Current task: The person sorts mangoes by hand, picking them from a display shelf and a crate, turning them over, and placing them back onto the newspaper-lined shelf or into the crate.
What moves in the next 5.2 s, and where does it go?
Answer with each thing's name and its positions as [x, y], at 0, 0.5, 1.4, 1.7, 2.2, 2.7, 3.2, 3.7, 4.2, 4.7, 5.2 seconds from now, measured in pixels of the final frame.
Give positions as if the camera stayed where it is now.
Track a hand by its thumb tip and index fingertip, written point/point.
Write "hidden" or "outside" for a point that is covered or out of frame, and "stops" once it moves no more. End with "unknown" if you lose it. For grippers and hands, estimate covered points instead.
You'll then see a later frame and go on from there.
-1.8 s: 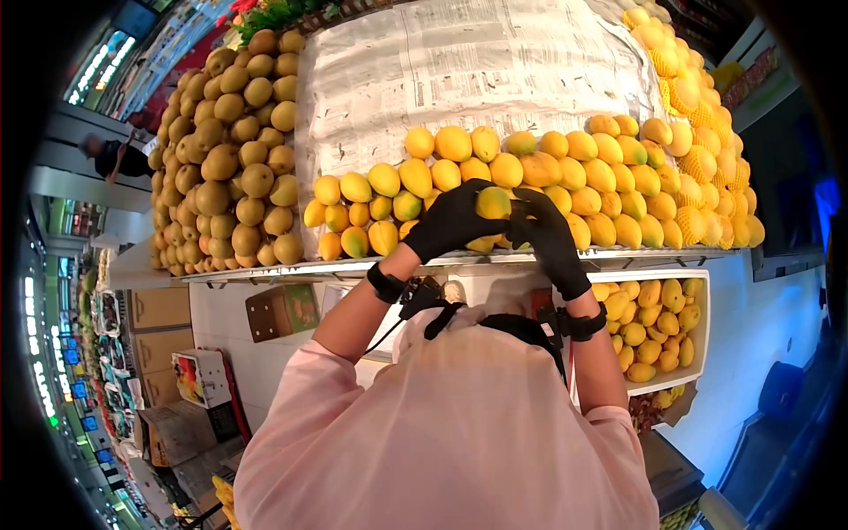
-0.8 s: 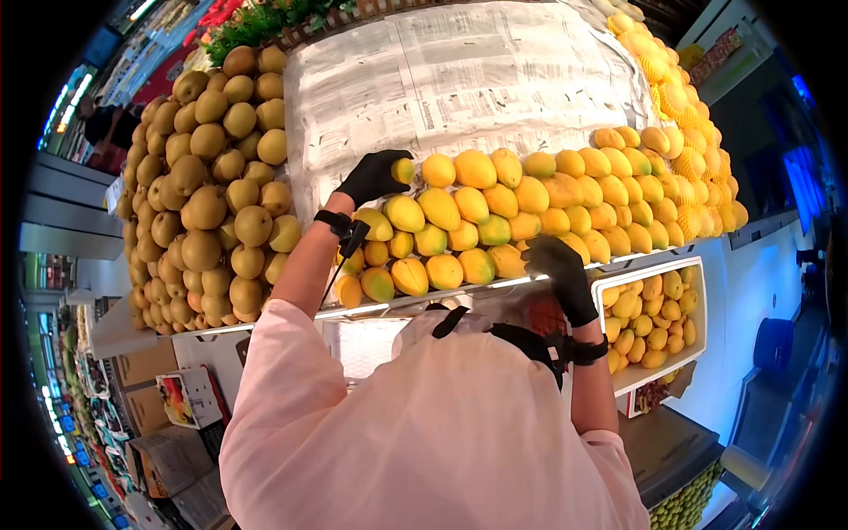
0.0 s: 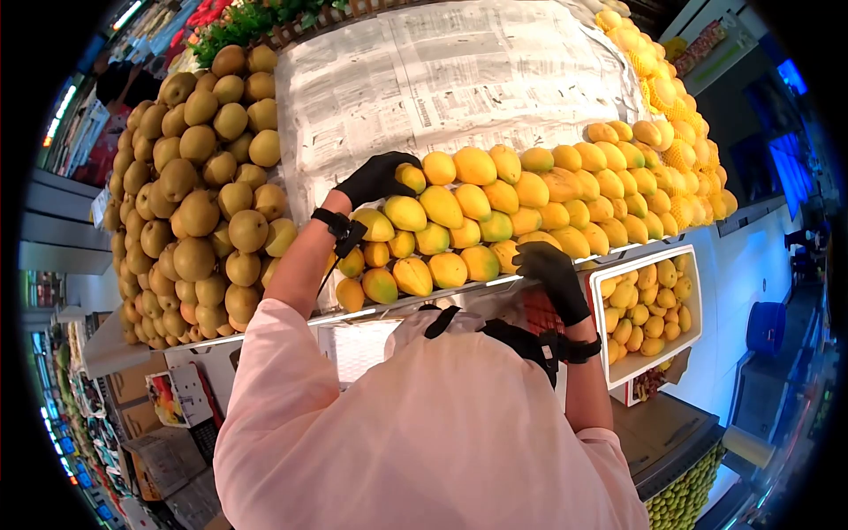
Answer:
yellow mango with a green end: hidden hidden [621, 293] [621, 293] [621, 293] [621, 293] [621, 293] [621, 290] [654, 287] [644, 279] [634, 274]
left hand: [412, 192]/[419, 165] [403, 153]/[407, 145] [537, 220]/[540, 216] [585, 251]/[586, 247] [619, 279]/[616, 280] [625, 290]/[622, 290] [603, 299]/[601, 298] [591, 302]/[590, 300] [603, 293]/[600, 293] [630, 295]/[633, 278] [633, 289]/[628, 265]
right hand: [529, 256]/[522, 248] [545, 274]/[540, 267] [617, 327]/[617, 322] [630, 336]/[627, 336] [632, 346]/[629, 346] [632, 330]/[629, 329] [622, 295]/[634, 290] [619, 291]/[628, 287] [662, 297]/[657, 283] [653, 296]/[648, 265] [644, 292]/[641, 263]

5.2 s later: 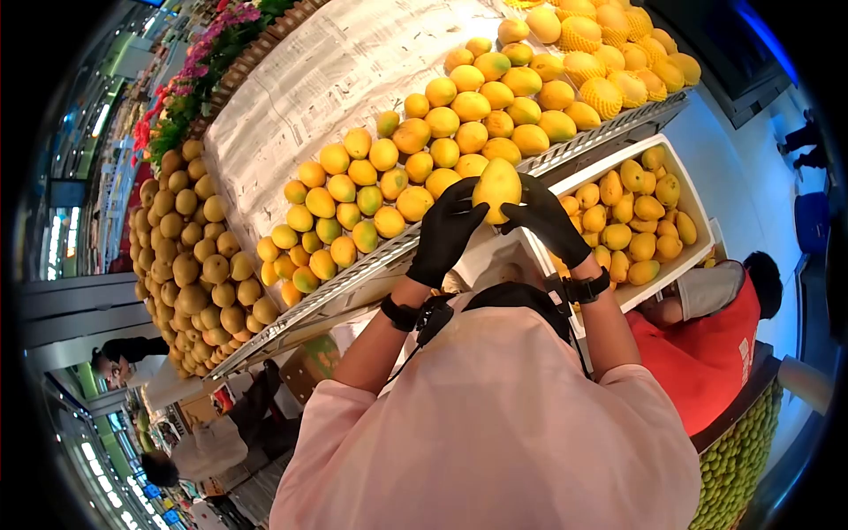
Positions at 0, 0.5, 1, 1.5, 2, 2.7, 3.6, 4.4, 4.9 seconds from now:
yellow mango with a green end: [497, 191] [439, 195] [427, 211] [435, 212] [403, 193] [260, 230] [280, 200] [278, 206] [280, 208]
left hand: [487, 209]/[477, 183] [464, 228]/[442, 189] [455, 243]/[433, 202] [406, 214]/[410, 202] [416, 220]/[383, 189] [274, 232]/[249, 224] [286, 216]/[281, 189] [276, 222]/[280, 192] [270, 206]/[275, 195]
right hand: [502, 207]/[506, 174] [482, 215]/[470, 186] [464, 216]/[455, 195] [429, 222]/[425, 194] [392, 215]/[400, 187] [442, 196]/[438, 195] [446, 214]/[444, 209] [435, 232]/[433, 229] [446, 233]/[443, 230]

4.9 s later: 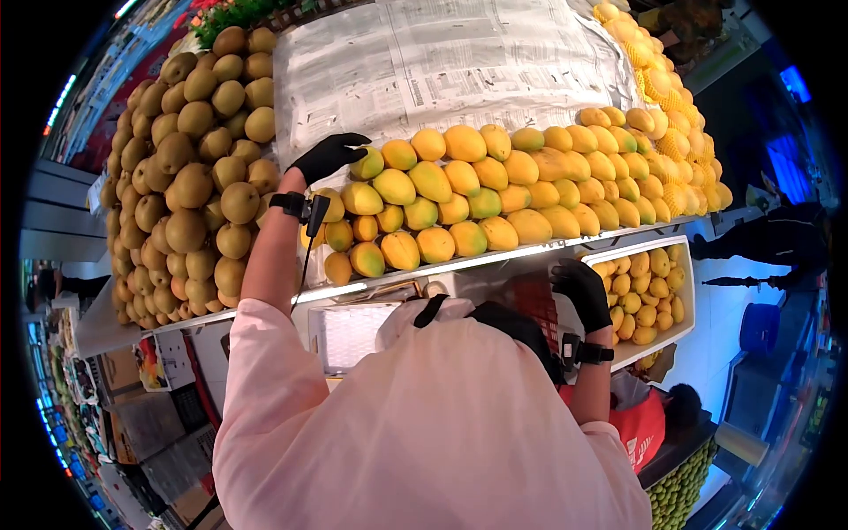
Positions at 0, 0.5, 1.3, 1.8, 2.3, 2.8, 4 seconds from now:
left hand: [362, 155]/[368, 145] [362, 146]/[365, 134] [501, 233]/[504, 234] [545, 236]/[545, 243] [564, 234]/[562, 251] [572, 239]/[573, 249] [589, 254]/[587, 262]
right hand: [571, 270]/[563, 265] [575, 275]/[570, 263] [566, 303]/[566, 304] [590, 320]/[593, 322] [614, 316]/[609, 322] [641, 326]/[648, 331] [671, 303]/[668, 316]

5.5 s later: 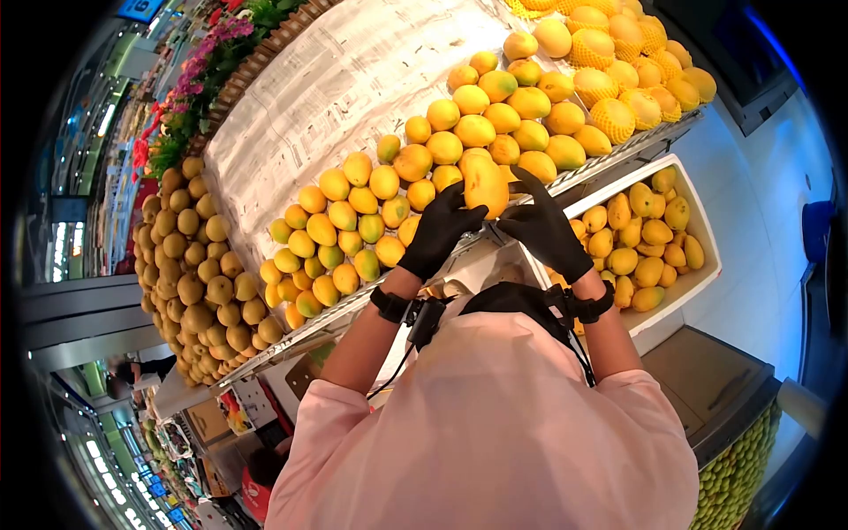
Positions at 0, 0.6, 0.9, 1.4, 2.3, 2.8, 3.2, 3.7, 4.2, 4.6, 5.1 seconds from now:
orange-yellow mango: [485, 187] [476, 199] [492, 214] [490, 234] [363, 224] [262, 240] [264, 241] [275, 237] [282, 229] stops
left hand: [484, 208]/[481, 186] [482, 230]/[466, 191] [489, 249]/[469, 192] [484, 266]/[489, 198] [379, 240]/[370, 228] [262, 253]/[241, 231] [264, 258]/[253, 236] [268, 254]/[266, 232] [256, 237]/[263, 229] [236, 242]/[248, 233] [282, 253]/[296, 249]
right hand: [499, 224]/[513, 176] [488, 220]/[487, 196] [496, 236]/[490, 193] [501, 259]/[481, 188] [453, 212]/[442, 193] [403, 231]/[398, 215] [388, 250]/[388, 235] [390, 246]/[391, 234] [392, 254]/[394, 239] [445, 281]/[446, 268] [490, 297]/[492, 281]

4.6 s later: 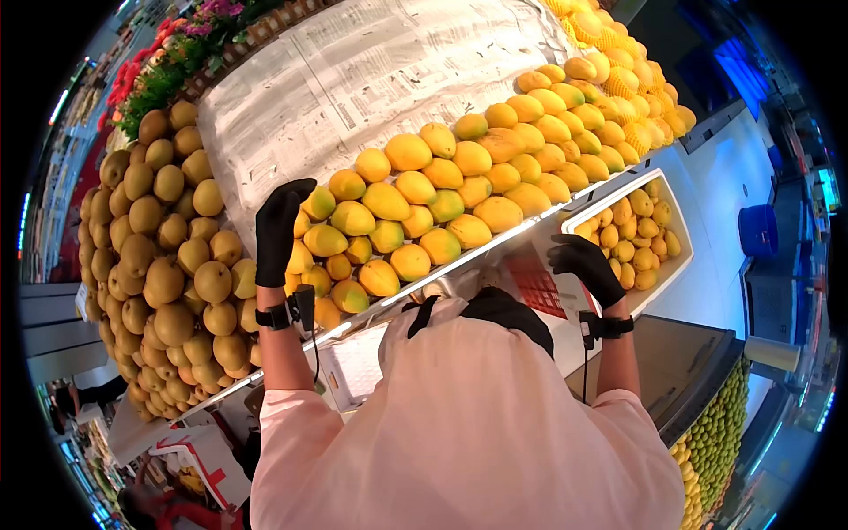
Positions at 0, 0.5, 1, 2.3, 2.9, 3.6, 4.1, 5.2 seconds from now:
large yellow mango: hidden hidden [620, 210] [620, 210] [620, 210] [647, 224] [655, 214] [601, 215]
left hand: [295, 194]/[310, 187] [395, 209]/[410, 209] [524, 221]/[532, 221] [576, 243]/[578, 265] [561, 265]/[563, 279] [595, 246]/[594, 261] [633, 229]/[630, 222] [635, 263]/[636, 212]
right hand: [565, 252]/[555, 242] [591, 268]/[582, 256] [629, 284]/[622, 277] [635, 232]/[644, 228] [636, 201]/[648, 201] [664, 239]/[653, 230] [676, 233]/[674, 219] [658, 248]/[654, 234]

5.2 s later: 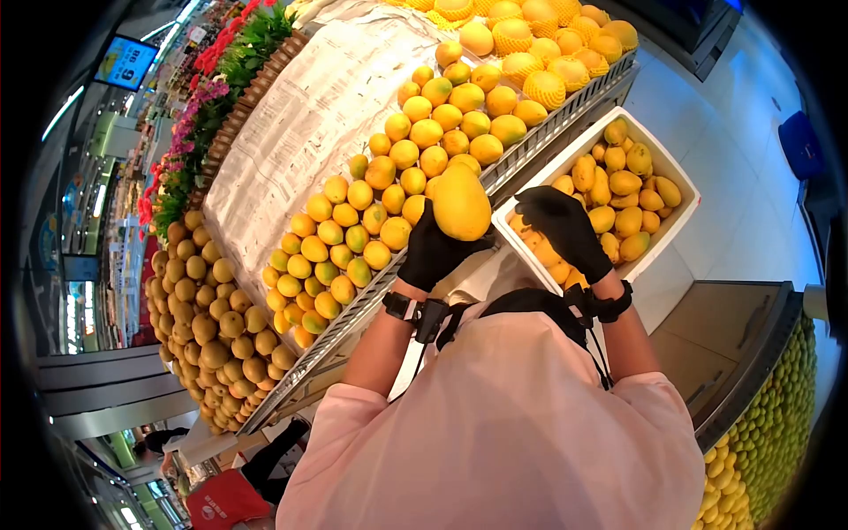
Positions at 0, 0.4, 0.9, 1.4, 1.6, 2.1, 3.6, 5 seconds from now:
large yellow mango: [461, 203] [501, 195] [496, 206] [426, 238] [392, 253] [314, 277] [255, 287] [239, 295]
left hand: [493, 245]/[457, 191] [481, 207]/[467, 185] [450, 240]/[455, 231] [413, 263]/[410, 217] [389, 279]/[384, 232] [306, 288]/[316, 268] [263, 292]/[248, 276] [248, 275]/[251, 272]
right hand: [525, 216]/[520, 200] [495, 216]/[509, 183] [506, 221]/[494, 197] [442, 244]/[431, 212] [407, 250]/[402, 222] [332, 288]/[318, 266] [368, 268]/[357, 258] [429, 270]/[425, 262]

